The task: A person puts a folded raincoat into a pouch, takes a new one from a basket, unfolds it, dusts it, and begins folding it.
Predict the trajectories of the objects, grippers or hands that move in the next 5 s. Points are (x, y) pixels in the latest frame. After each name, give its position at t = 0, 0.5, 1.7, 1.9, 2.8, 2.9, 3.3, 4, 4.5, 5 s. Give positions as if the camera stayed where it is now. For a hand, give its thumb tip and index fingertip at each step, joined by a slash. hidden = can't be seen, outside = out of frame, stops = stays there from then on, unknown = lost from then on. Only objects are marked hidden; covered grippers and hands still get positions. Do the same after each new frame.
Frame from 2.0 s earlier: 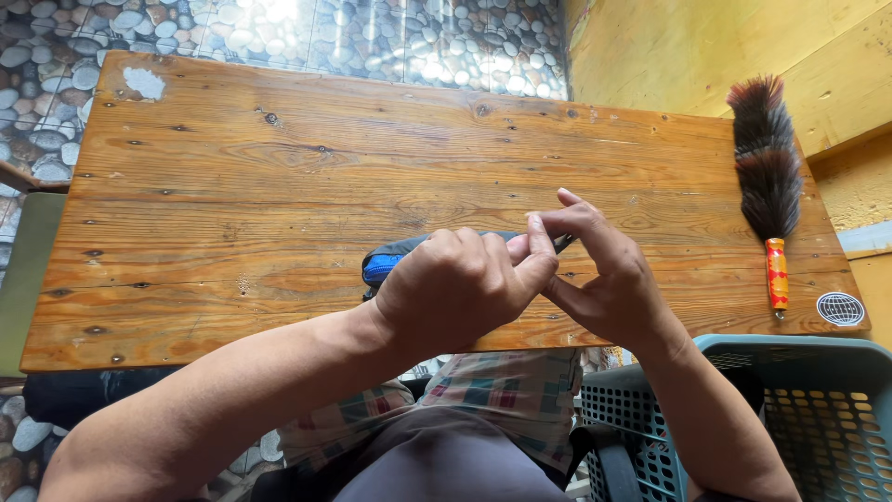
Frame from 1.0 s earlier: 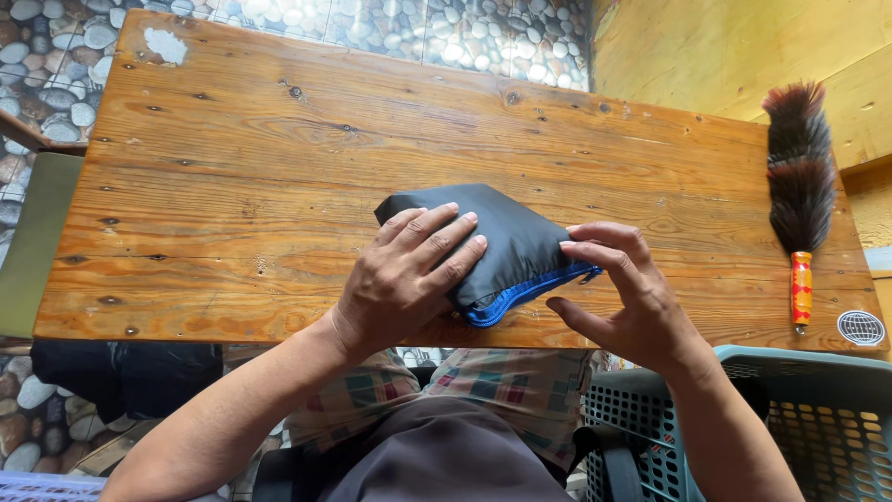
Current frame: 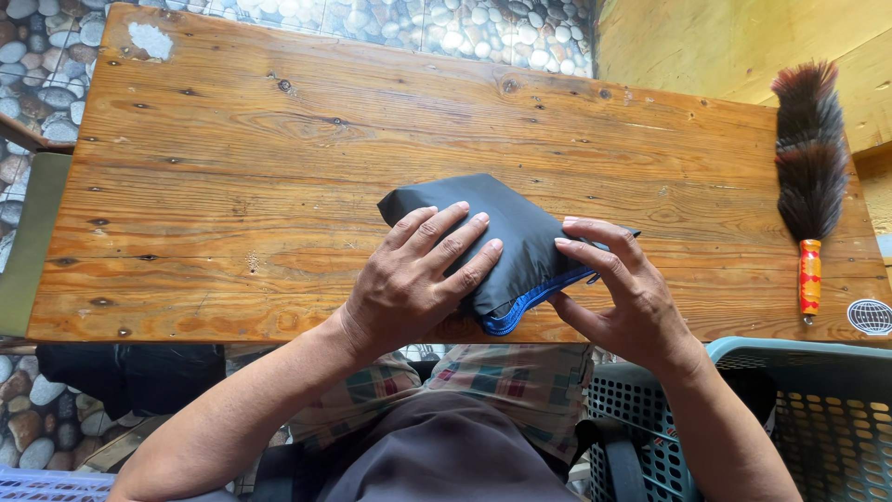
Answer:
dark gray pouch with blue zipper: (505, 248) (522, 251) (530, 215) (528, 179) (500, 142) (500, 142) (500, 142) (501, 141) (494, 189) (488, 188)
feather duster with orange handle: (810, 184) (810, 184) (810, 184) (810, 184) (521, 210) (614, 140) (578, 133) (632, 59) (676, 110) (598, 158)
left hand: (473, 286)/(503, 257) (498, 284)/(522, 253) (534, 269)/(514, 193) (510, 202)/(497, 151) (438, 169)/(442, 147) (440, 169)/(419, 139) (442, 172)/(421, 143) (462, 173)/(400, 126) (407, 206)/(464, 195) (443, 248)/(449, 182)
right hand: (550, 298)/(556, 249) (553, 302)/(566, 245) (545, 246)/(565, 196) (605, 194)/(625, 153) (624, 292)/(612, 245) (653, 268)/(658, 223) (638, 273)/(635, 226) (555, 175)/(583, 180) (654, 205)/(643, 214) (639, 278)/(635, 247)

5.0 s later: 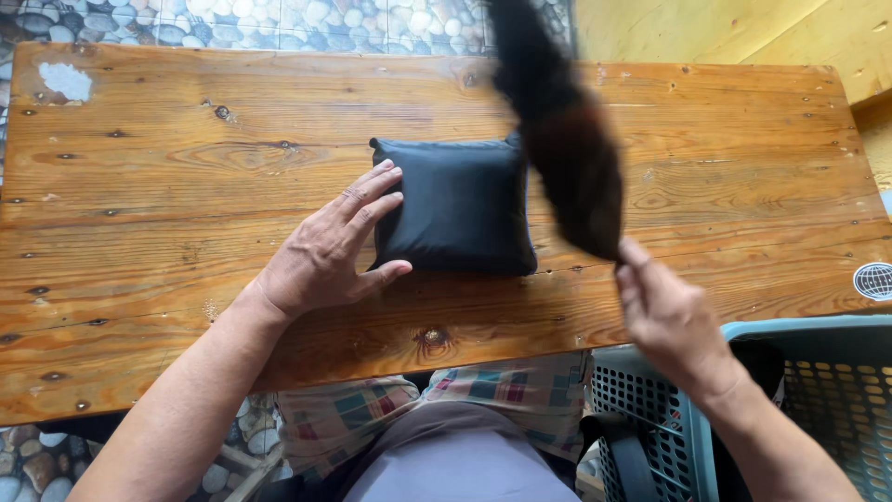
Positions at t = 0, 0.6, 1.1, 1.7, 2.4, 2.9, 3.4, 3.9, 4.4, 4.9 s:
dark gray pouch with blue zipper: (452, 206) (452, 206) (452, 206) (453, 205) (430, 174) (438, 191) (629, 262) outside (821, 478) (763, 404)
feather duster with orange handle: (571, 153) (605, 156) (734, 109) (737, 143) stops
left hand: (413, 273)/(409, 203) (405, 268)/(387, 202) (401, 288)/(387, 197) (374, 272)/(401, 192) (397, 148)/(381, 149) (356, 139)/(366, 158) (534, 217)/(532, 221) (834, 382)/(806, 390) (790, 467)/(747, 414) (802, 464)/(769, 450)
right hand: (626, 281)/(619, 247) (635, 272)/(641, 236) (746, 197)/(770, 197) (528, 217)/(508, 167) (470, 162)/(472, 163) (474, 173)/(471, 164) (666, 235)/(628, 212) outside (817, 473)/(813, 447) (699, 404)/(709, 390)

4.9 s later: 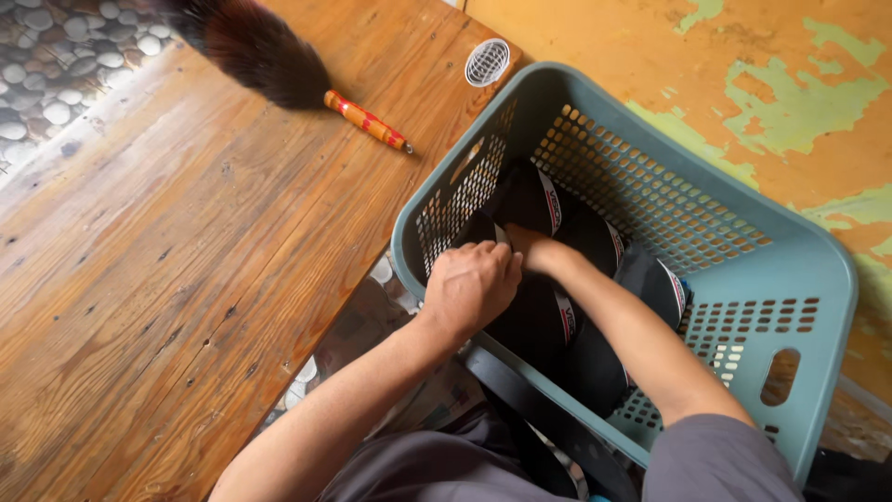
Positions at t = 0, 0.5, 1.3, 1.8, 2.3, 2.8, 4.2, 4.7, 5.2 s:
left hand: (520, 268)/(501, 278) (489, 285)/(485, 288) outside outside outside outside outside unknown
right hand: (492, 260)/(497, 239) (494, 151)/(508, 156) unknown

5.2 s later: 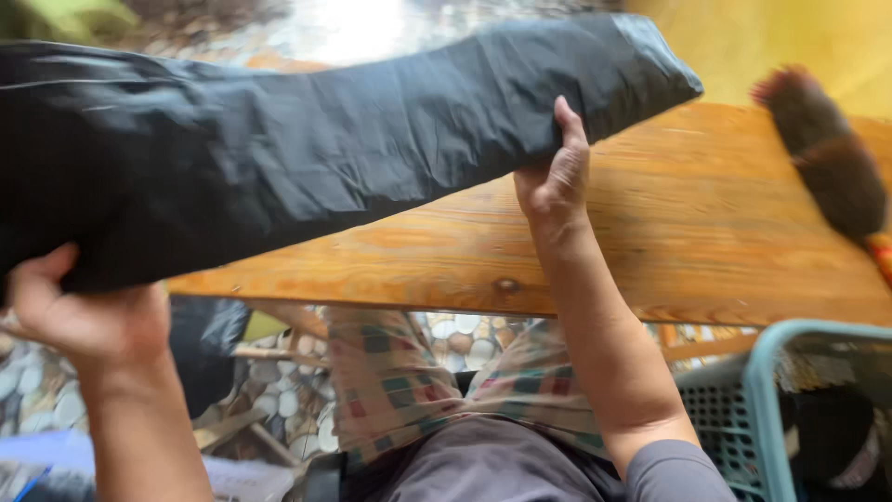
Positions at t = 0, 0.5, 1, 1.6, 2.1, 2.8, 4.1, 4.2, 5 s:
feather duster with orange handle: (839, 181) (839, 181) (839, 181) (839, 181) (839, 181) (839, 181) (839, 181) (839, 181) (880, 148)
dark gray raincoat: (334, 146) (509, 159) (502, 156) (504, 161) (503, 163) (517, 150) (531, 169) (530, 168) (537, 171)
left hand: (68, 263)/(41, 200) (295, 154)/(292, 152) (468, 163)/(448, 128) (352, 140)/(321, 112) (342, 134)/(320, 98) (425, 145)/(403, 90) (368, 249)/(405, 201) (371, 242)/(401, 207) (432, 270)/(431, 248)
right hand: (562, 106)/(549, 94) (774, 201)/(779, 195) (524, 182)/(531, 149) (694, 174)/(707, 150) (811, 176)/(839, 147) (673, 174)/(697, 118) (729, 283)/(709, 223) (764, 271)/(741, 239) (880, 201)/(862, 233)

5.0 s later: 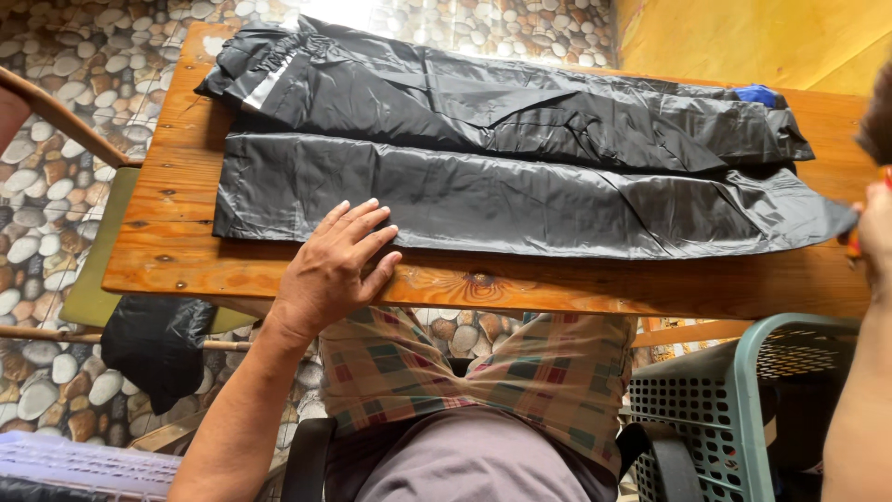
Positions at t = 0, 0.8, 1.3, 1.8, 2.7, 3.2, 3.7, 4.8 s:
feather duster with orange handle: (878, 128) (381, 239) (421, 215) (427, 229) (361, 266) (557, 188) (608, 183) (527, 205)
left hand: (396, 263)/(395, 239) (353, 228)/(352, 235) (332, 218)/(329, 224) (359, 235)/(347, 215) (321, 221)/(321, 219) (355, 226)/(339, 222) (398, 262)/(387, 230) (467, 270)/(463, 271)
right hand: (874, 185)/(854, 219) (437, 365)/(430, 308) (477, 346)/(474, 291) (476, 354)/(474, 297) (435, 379)/(427, 321) (553, 305)/(566, 263) (590, 301)/(600, 265) (611, 276)/(592, 238)

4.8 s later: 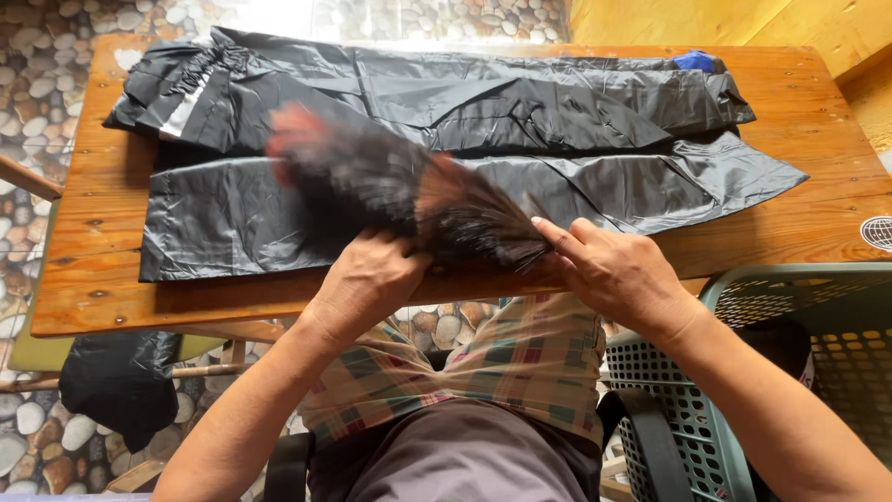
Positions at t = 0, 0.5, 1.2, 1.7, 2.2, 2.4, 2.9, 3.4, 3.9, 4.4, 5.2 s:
feather duster with orange handle: (453, 206) (474, 173) (502, 129) (351, 192) (612, 170) (463, 190) (698, 110) (667, 115) (436, 174) (429, 205) (432, 203)
left hand: (421, 272)/(418, 272) (417, 276)/(425, 266) (422, 278)/(418, 274) (418, 288)/(409, 289) (419, 272)/(415, 266) (408, 251)/(403, 234) (359, 252)/(329, 221) (353, 269)/(316, 224) (322, 247)/(299, 249) (304, 238)/(293, 244) (314, 237)/(279, 226)

